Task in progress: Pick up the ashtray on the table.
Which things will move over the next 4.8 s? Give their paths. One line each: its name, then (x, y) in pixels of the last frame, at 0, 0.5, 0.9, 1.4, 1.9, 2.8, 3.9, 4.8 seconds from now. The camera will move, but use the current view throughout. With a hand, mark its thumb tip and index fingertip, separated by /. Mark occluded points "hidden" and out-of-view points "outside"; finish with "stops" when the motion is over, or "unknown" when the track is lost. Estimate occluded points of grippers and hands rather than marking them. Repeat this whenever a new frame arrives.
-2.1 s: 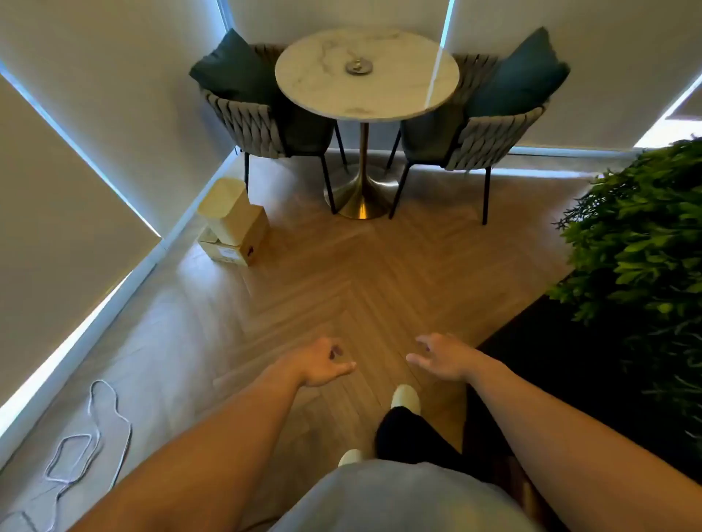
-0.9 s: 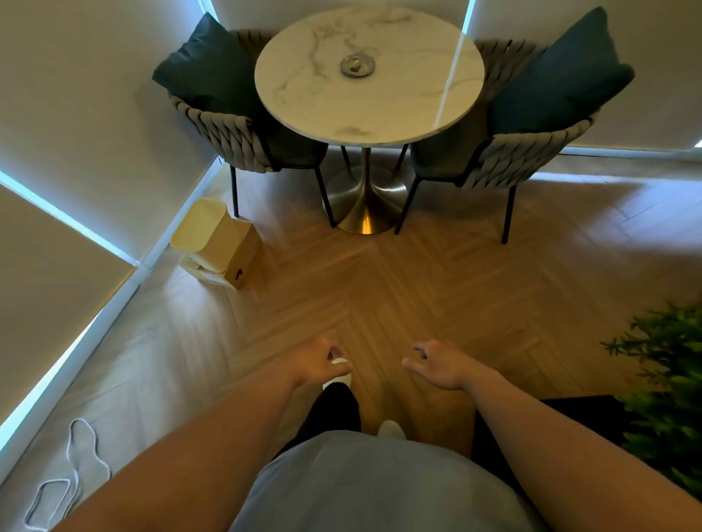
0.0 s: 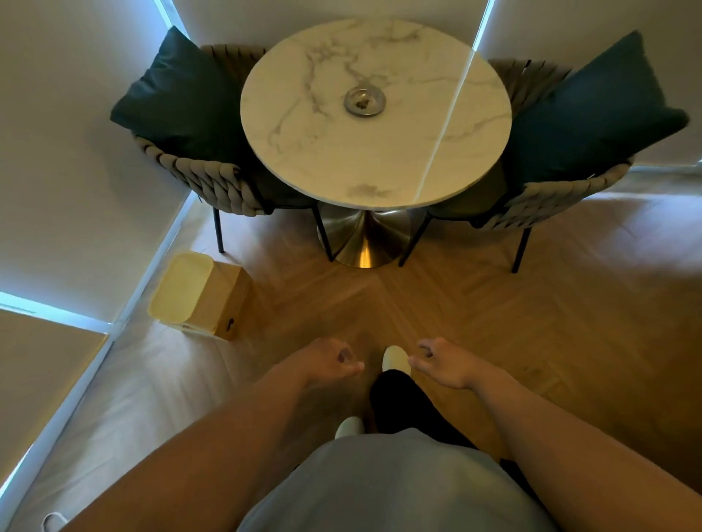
left hand: (362, 366)/(352, 360) (387, 281)/(375, 283) (389, 244)/(378, 248) (363, 178)/(355, 185) (359, 150)/(349, 160) (358, 107)/(348, 106) (355, 115)/(350, 90) (356, 115)/(350, 89)
right hand: (408, 356)/(418, 340) (426, 277)/(430, 266) (425, 239)/(430, 235) (397, 184)/(406, 186) (388, 148)/(398, 152) (388, 105)/(396, 106) (373, 114)/(379, 89) (371, 116)/(380, 89)

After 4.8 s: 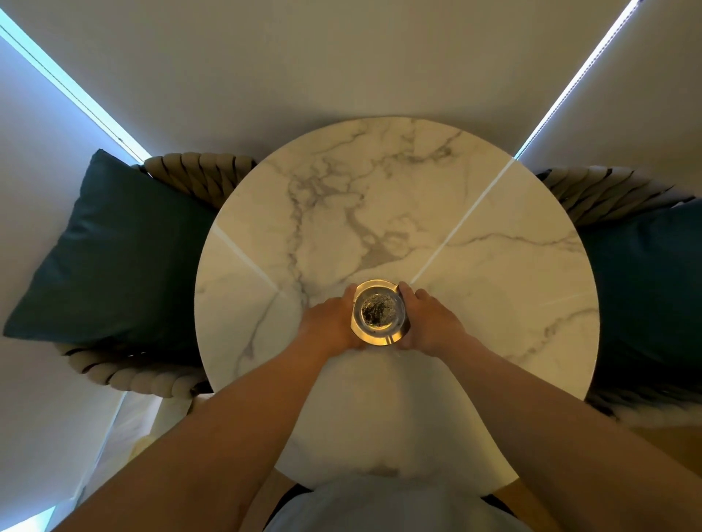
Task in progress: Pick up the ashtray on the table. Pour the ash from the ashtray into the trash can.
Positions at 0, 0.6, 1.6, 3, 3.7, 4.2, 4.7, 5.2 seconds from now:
round metal ashtray: (378, 313) (383, 360) (372, 406) outside outside outside outside (126, 509)
left hand: (366, 344)/(355, 287) (370, 401)/(358, 335) (356, 450)/(350, 376) outside outside outside outside outside/(92, 519)
right hand: (389, 348)/(400, 283) (397, 403)/(404, 327) (384, 453)/(398, 375) outside/(282, 520) outside outside outside (123, 483)/(125, 483)

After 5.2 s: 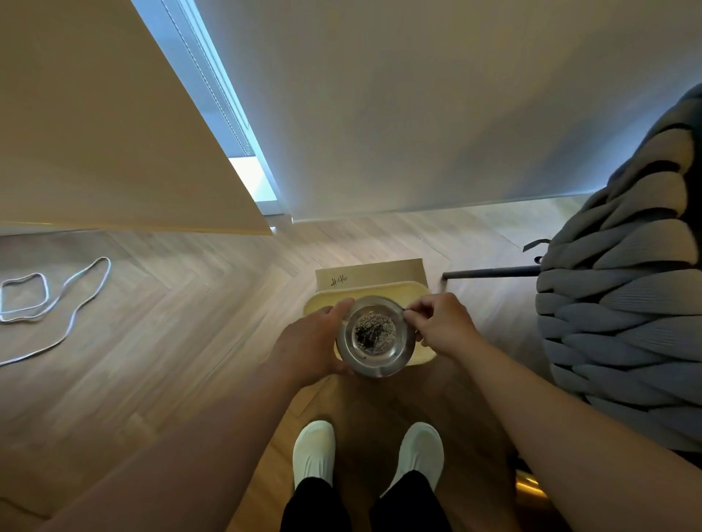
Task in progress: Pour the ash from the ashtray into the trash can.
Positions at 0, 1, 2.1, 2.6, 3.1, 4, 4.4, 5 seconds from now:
round metal ashtray: (375, 336) (382, 320) (378, 323) (379, 325) (381, 325) (386, 315) (382, 319) (379, 319)
left hand: (358, 373)/(355, 297) (342, 362)/(319, 285) (340, 372)/(321, 285) (341, 375)/(320, 285) (345, 366)/(321, 284) (360, 354)/(350, 292) (369, 355)/(357, 293) (368, 354)/(356, 294)
right hand: (403, 313)/(403, 314) (409, 316)/(411, 315) (400, 335)/(400, 341) (399, 338)/(402, 343) (405, 345)/(403, 344) (412, 326)/(413, 320) (410, 327)/(410, 323) (400, 346)/(397, 283)

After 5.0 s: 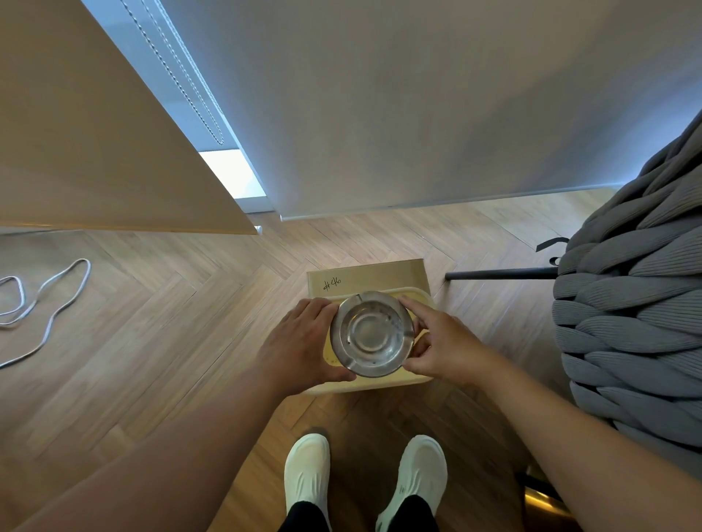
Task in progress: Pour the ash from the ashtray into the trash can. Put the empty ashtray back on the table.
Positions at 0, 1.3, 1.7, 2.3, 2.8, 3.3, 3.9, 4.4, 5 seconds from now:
round metal ashtray: (372, 333) (377, 341) (365, 398) outside hidden hidden hidden hidden hidden
left hand: (359, 375)/(346, 304) (361, 389)/(348, 303) (343, 493)/(325, 336) unknown
right hand: (396, 365)/(392, 291) (401, 377)/(395, 307) (397, 462)/(396, 352) unknown

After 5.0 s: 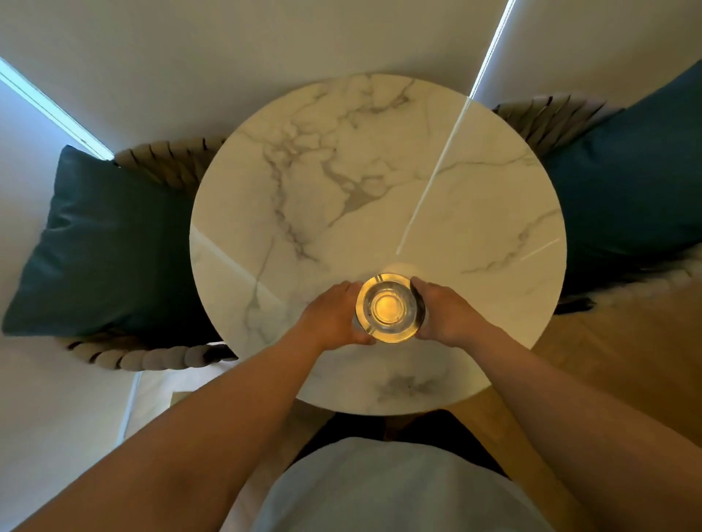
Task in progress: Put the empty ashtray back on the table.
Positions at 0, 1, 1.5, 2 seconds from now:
round metal ashtray: (389, 307) (377, 229) (376, 227) (375, 224)
left hand: (377, 342)/(369, 291) (371, 256)/(356, 223) (371, 254)/(353, 217) (371, 250)/(353, 215)
right hand: (411, 334)/(411, 288) (395, 249)/(395, 212) stops

